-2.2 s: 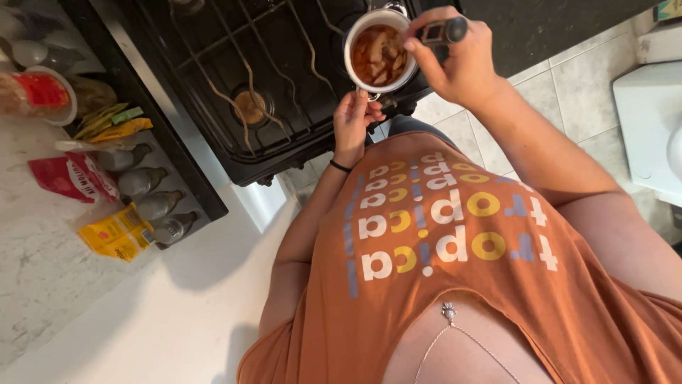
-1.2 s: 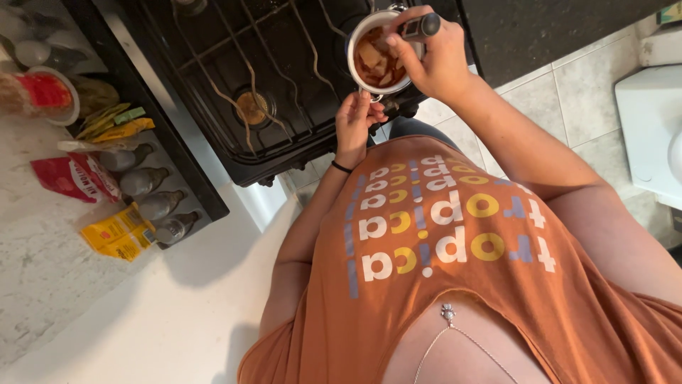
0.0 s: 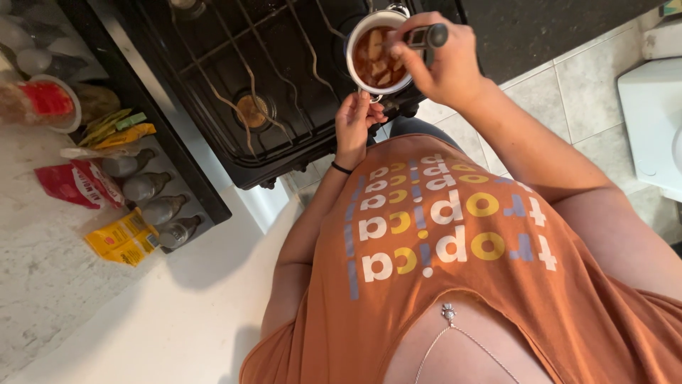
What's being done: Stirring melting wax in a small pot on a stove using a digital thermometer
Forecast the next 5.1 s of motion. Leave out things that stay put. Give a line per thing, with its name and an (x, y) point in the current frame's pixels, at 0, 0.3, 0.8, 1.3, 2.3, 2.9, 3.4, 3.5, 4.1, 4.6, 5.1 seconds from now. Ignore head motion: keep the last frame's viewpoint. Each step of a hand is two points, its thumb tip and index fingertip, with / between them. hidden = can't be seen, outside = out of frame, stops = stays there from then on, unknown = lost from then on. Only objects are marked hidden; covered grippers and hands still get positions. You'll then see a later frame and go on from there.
black digital probe thermometer: (420, 37) (422, 29) (408, 25) (386, 32) (451, 73) (431, 41) (449, 44) (448, 30) (404, 31) (385, 27) outside
right hand: (394, 46)/(401, 33) (400, 39)/(407, 25) (388, 35)/(395, 26) (370, 42)/(380, 29) (425, 80)/(429, 65) (411, 50)/(414, 36) (423, 56)/(421, 43) (422, 42)/(425, 27) (385, 45)/(389, 29) (369, 41)/(377, 29) (405, 15)/(398, 18)

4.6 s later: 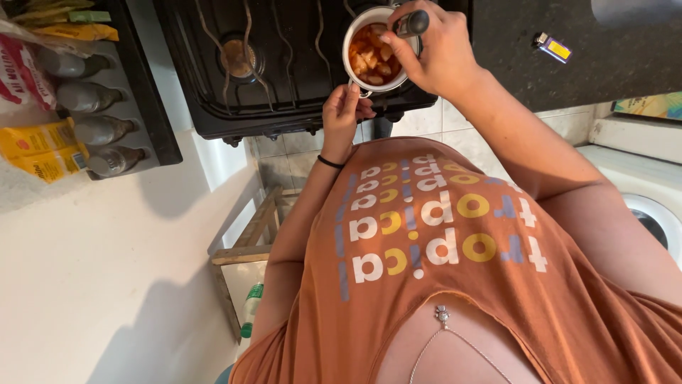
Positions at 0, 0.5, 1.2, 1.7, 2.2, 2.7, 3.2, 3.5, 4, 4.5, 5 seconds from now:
black digital probe thermometer: (404, 27) (454, 17) (406, 35) (446, 39) (436, 42) (432, 48) (430, 42) (419, 46) (443, 20) (437, 43) (410, 47)
right hand: (385, 34)/(396, 26) (428, 22)/(419, 23) (387, 41)/(399, 30) (420, 46)/(419, 44) (413, 45)/(417, 35) (413, 54)/(419, 49) (410, 48)/(417, 40) (400, 51)/(406, 41) (419, 24)/(422, 34) (413, 49)/(416, 36) (391, 54)/(399, 42)

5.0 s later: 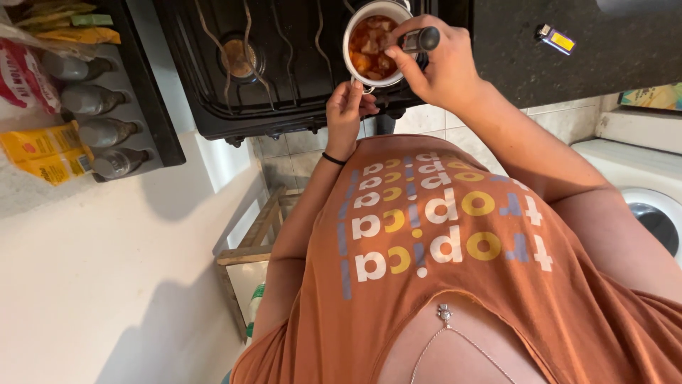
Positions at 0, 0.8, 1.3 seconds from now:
black digital probe thermometer: (409, 42) (411, 42) (393, 57)
right hand: (391, 49)/(398, 37) (391, 48)/(397, 33) (377, 65)/(383, 50)

